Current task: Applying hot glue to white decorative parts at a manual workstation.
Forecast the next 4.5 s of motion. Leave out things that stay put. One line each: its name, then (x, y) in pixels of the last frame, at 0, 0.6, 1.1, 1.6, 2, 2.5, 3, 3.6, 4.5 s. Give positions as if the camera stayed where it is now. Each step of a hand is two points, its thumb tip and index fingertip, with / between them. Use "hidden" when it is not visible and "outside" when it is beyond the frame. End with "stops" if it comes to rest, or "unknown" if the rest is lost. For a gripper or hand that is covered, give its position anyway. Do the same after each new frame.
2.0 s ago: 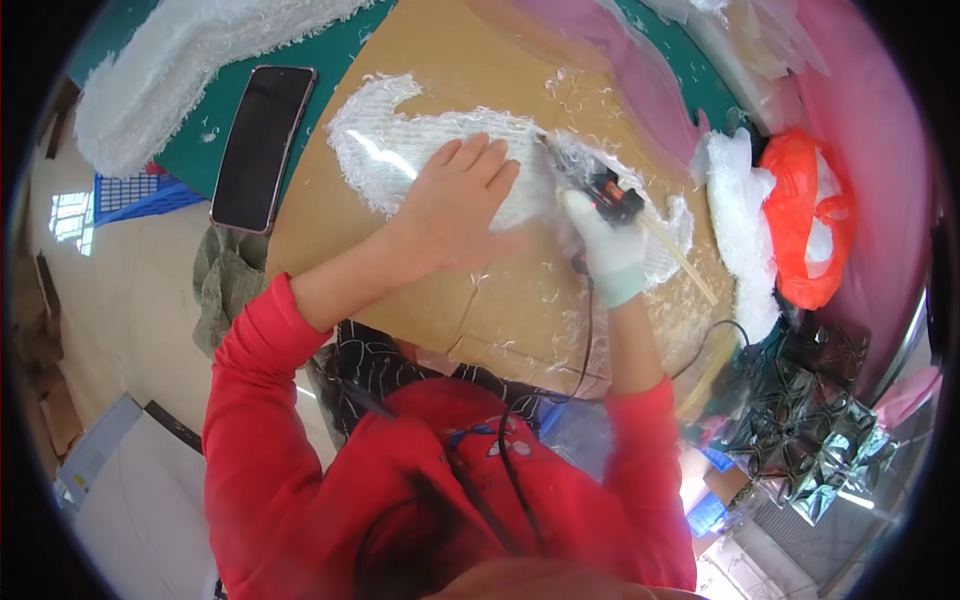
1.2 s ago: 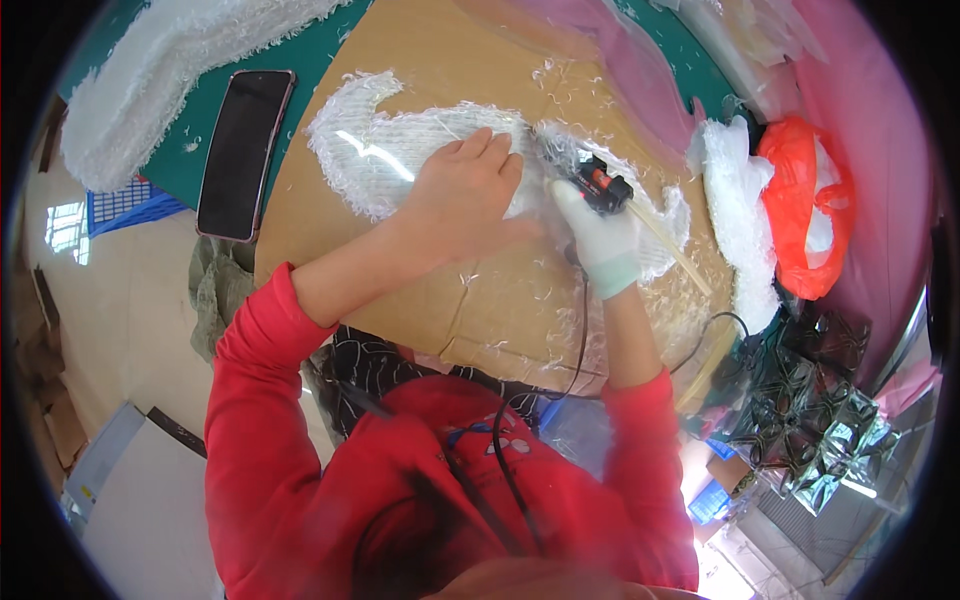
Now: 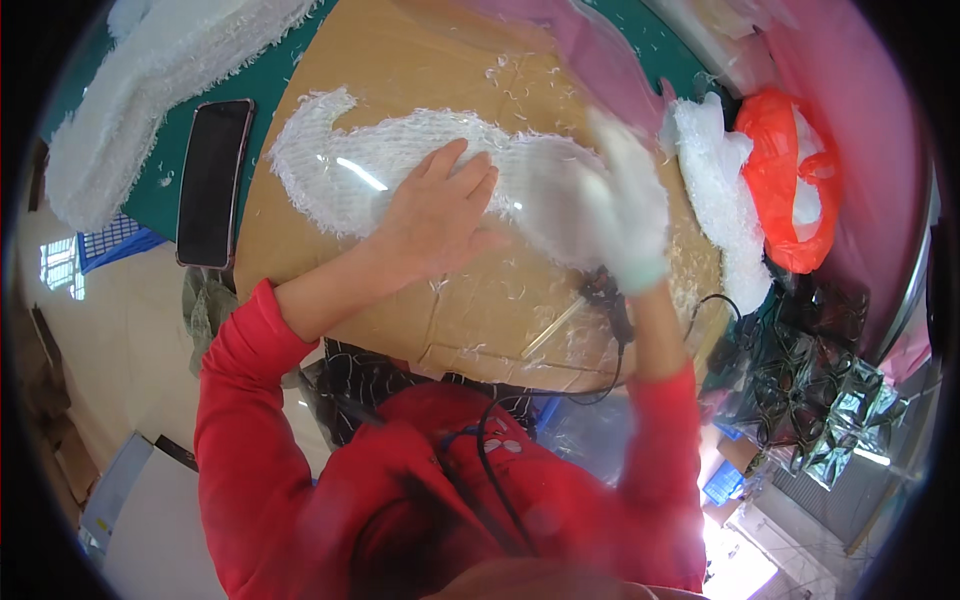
right hand: (579, 182)/(599, 136) (534, 201)/(557, 157) (548, 244)/(575, 196) (571, 212)/(601, 179) (569, 227)/(606, 192) (575, 260)/(603, 221) (572, 223)/(598, 190) (518, 216)/(541, 170) (510, 155)/(508, 129)

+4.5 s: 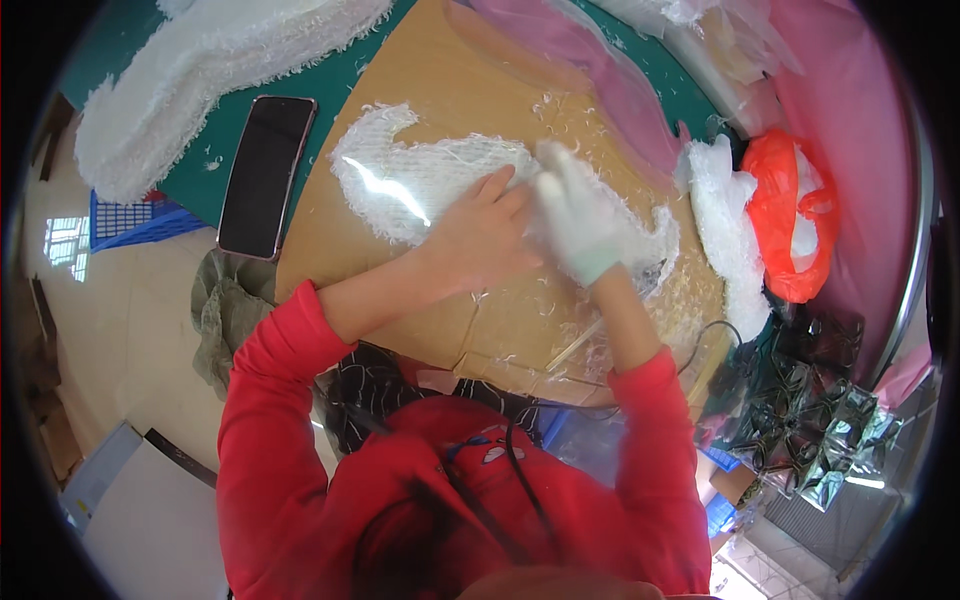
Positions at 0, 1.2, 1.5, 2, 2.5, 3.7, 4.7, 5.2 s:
black hot glue gun: (642, 279) (642, 279) (642, 279) (642, 279) (631, 298) (575, 187) (539, 180) (527, 191)
left hand: (535, 262)/(531, 201) (524, 277)/(519, 214) (521, 280)/(514, 218) (521, 277)/(516, 217) (500, 264)/(503, 213) (482, 255)/(468, 201) stops
right hand: (549, 183)/(546, 159) (512, 204)/(505, 179) (495, 200)/(490, 179) (521, 226)/(517, 204) (637, 302)/(660, 282) (575, 224)/(557, 204) (510, 192)/(517, 186) (497, 201)/(507, 191)

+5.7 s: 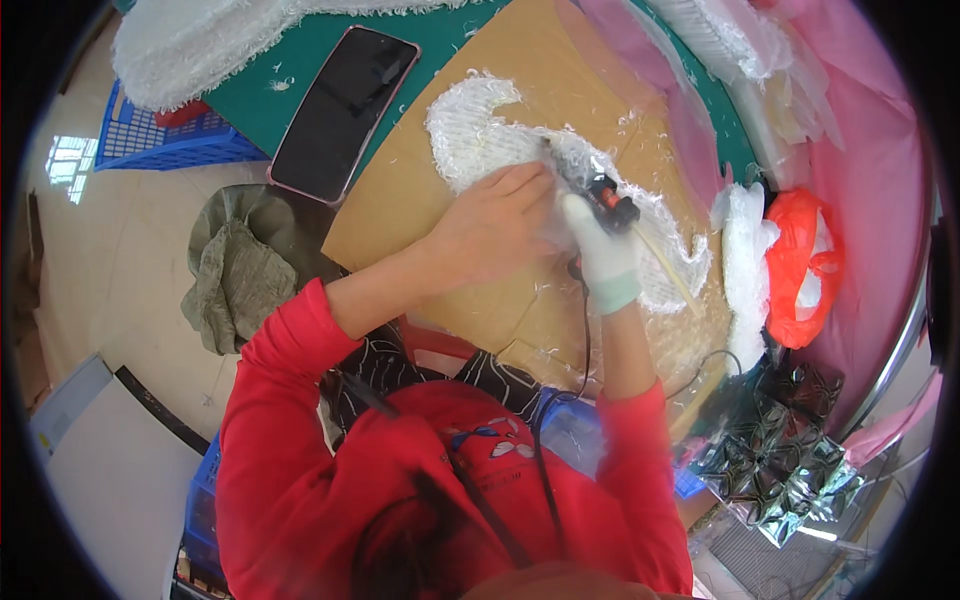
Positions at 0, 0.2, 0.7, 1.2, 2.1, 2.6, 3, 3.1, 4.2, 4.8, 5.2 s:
black hot glue gun: (600, 195) (593, 193) (597, 196) (582, 198) (571, 192) (562, 188) (568, 190) (571, 191) (564, 187) (571, 183) (574, 181)
left hand: (550, 249)/(546, 195) (548, 250)/(544, 196) (525, 250)/(521, 198) stops
right hand: (570, 196)/(575, 185) (567, 194)/(567, 184) (562, 201)/(566, 191) (545, 200)/(552, 184) (532, 196)/(540, 181) (523, 199)/(530, 184) (528, 198)/(533, 183) (534, 195)/(537, 187) (528, 198)/(529, 183) (530, 193)/(528, 179) (534, 191)/(535, 182)

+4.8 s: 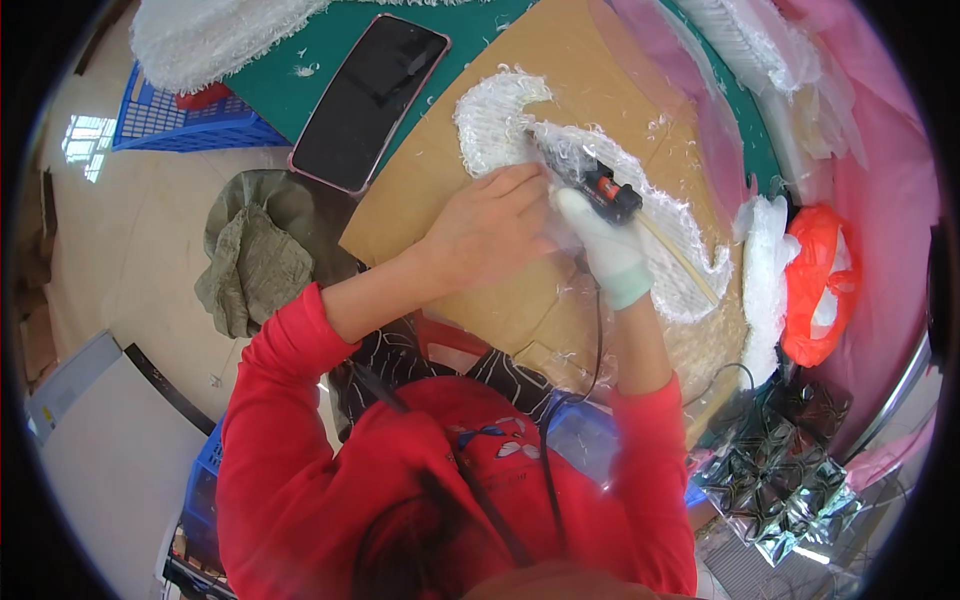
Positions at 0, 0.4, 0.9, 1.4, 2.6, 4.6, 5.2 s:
black hot glue gun: (600, 186) (604, 185) (600, 190) (600, 190) (599, 184) (695, 255) (681, 268)
left hand: (548, 245)/(547, 198) (547, 245)/(545, 197) (520, 158)/(512, 123) (505, 126)/(497, 120) (518, 193)/(520, 173) (524, 197)/(522, 173) (525, 200)/(522, 177)
right hand: (557, 194)/(555, 179) (562, 192)/(562, 183) (555, 198)/(551, 184) (551, 199)/(550, 180) (555, 198)/(559, 181) (666, 254)/(704, 237) (624, 158)/(634, 123)

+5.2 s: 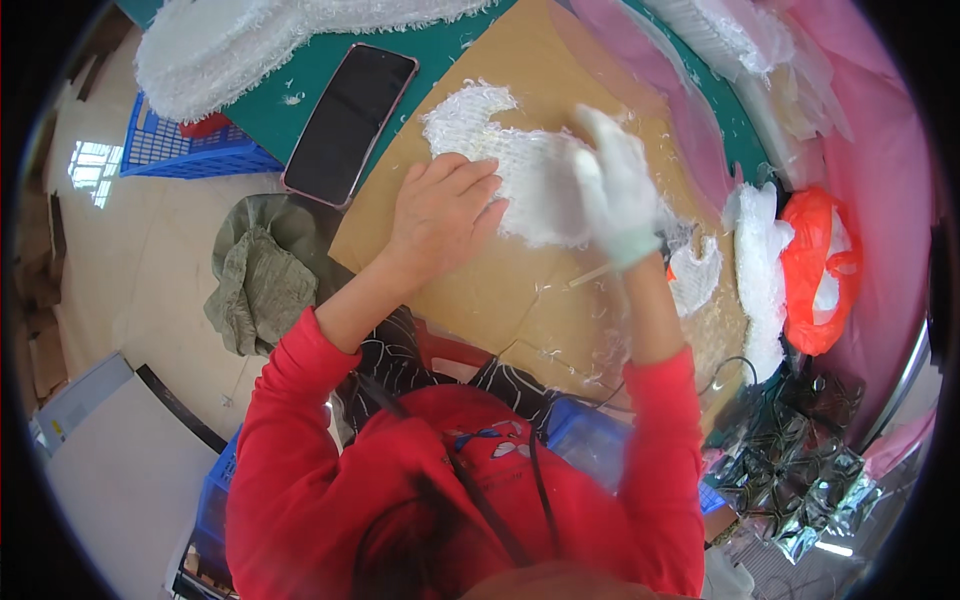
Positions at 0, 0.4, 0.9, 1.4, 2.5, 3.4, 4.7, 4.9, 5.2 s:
left hand: (498, 204)/(493, 182) (496, 206)/(493, 182) (500, 205)/(497, 181) (495, 204)/(492, 185) (500, 210)/(492, 193) (488, 205)/(484, 191) (469, 147)/(457, 135) stops
right hand: (589, 155)/(597, 120) (553, 187)/(551, 141) (522, 165)/(515, 129) (515, 173)/(507, 143) (515, 160)/(521, 129) (483, 149)/(482, 117) (499, 127)/(503, 97) stops

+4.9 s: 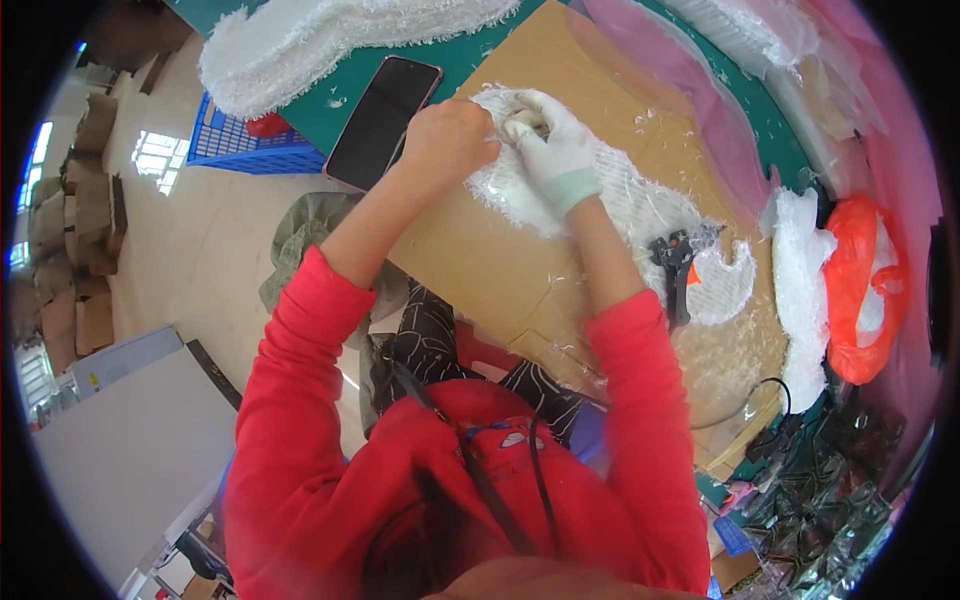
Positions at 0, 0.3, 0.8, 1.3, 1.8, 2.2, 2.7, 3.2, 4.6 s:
left hand: (489, 144)/(477, 135) (489, 144)/(481, 133) (470, 132)/(467, 119) (482, 146)/(475, 125) (484, 149)/(479, 132) (487, 150)/(490, 133) (484, 147)/(494, 129) (474, 151)/(479, 125) (481, 144)/(497, 126)

